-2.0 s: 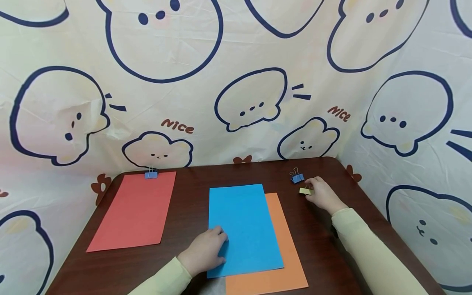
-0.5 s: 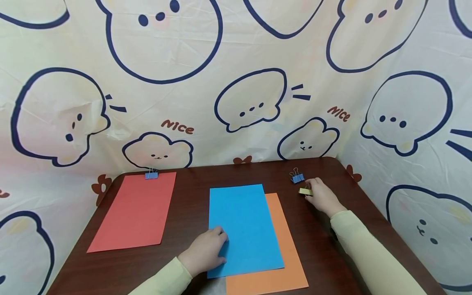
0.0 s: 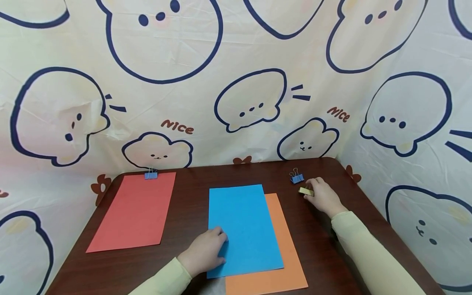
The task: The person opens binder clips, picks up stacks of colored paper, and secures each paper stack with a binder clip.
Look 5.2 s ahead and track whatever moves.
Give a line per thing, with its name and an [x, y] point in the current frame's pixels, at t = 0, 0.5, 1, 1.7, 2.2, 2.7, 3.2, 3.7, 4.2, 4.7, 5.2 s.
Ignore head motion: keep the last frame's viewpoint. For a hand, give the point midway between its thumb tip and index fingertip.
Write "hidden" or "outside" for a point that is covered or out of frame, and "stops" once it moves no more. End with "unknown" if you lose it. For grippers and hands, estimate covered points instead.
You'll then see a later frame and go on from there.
yellow binder clip: [305, 191] [302, 188] [302, 190] [300, 190] [300, 189] [300, 189] [295, 190] [292, 191] [288, 192] stops
left hand: [222, 251] [222, 252] [222, 252] [222, 252] [223, 249] [223, 237] [210, 209] [207, 197] [206, 196] [211, 196] [211, 198]
right hand: [302, 189] [302, 187] [302, 187] [300, 188] [300, 188] [299, 187] [295, 188] [290, 190] [285, 191] stops

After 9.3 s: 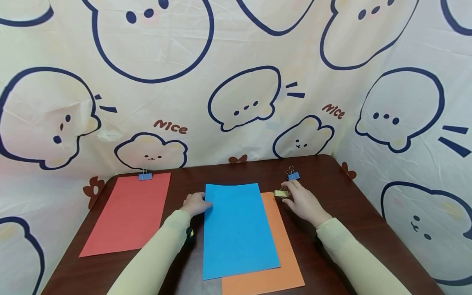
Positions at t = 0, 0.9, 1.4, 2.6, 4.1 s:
yellow binder clip: [281, 193] [275, 194] [265, 189] [243, 182] [237, 178]
right hand: [277, 193] [272, 194] [262, 188] [240, 181] [232, 175]

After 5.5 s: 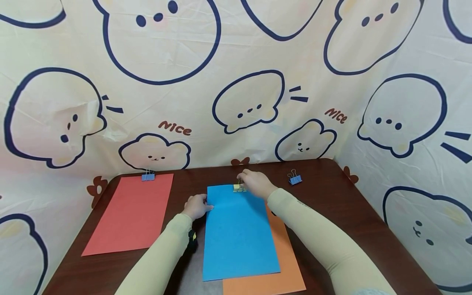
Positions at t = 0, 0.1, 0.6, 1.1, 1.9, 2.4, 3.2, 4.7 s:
right hand: [234, 183] [234, 183] [234, 183] [234, 182] [234, 181] [234, 181] [236, 182] [255, 211]

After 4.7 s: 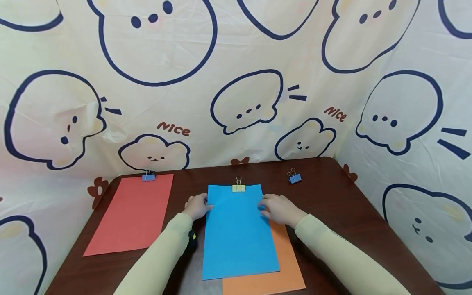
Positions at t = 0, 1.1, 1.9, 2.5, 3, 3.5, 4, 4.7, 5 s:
left hand: [205, 207] [205, 199] [208, 202] [210, 208] [218, 220] [223, 226] stops

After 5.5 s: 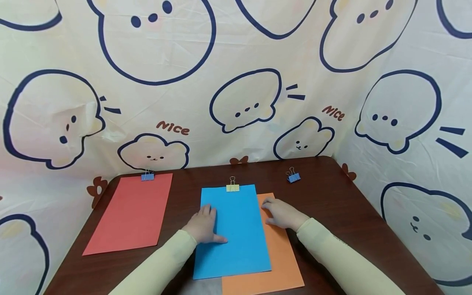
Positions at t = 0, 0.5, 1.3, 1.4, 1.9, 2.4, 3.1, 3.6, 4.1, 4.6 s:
yellow binder clip: [233, 188] [229, 188] [220, 187] [219, 187] [214, 186] [210, 185] [206, 183] [203, 183] [202, 183] [199, 184]
blue paper stack: [231, 230] [225, 231] [215, 230] [214, 230] [209, 227] [204, 225] [199, 224] [196, 224] [194, 223] [192, 223]
left hand: [216, 224] [210, 224] [200, 224] [199, 224] [195, 222] [190, 220] [186, 219] [184, 218] [181, 218] [179, 218]

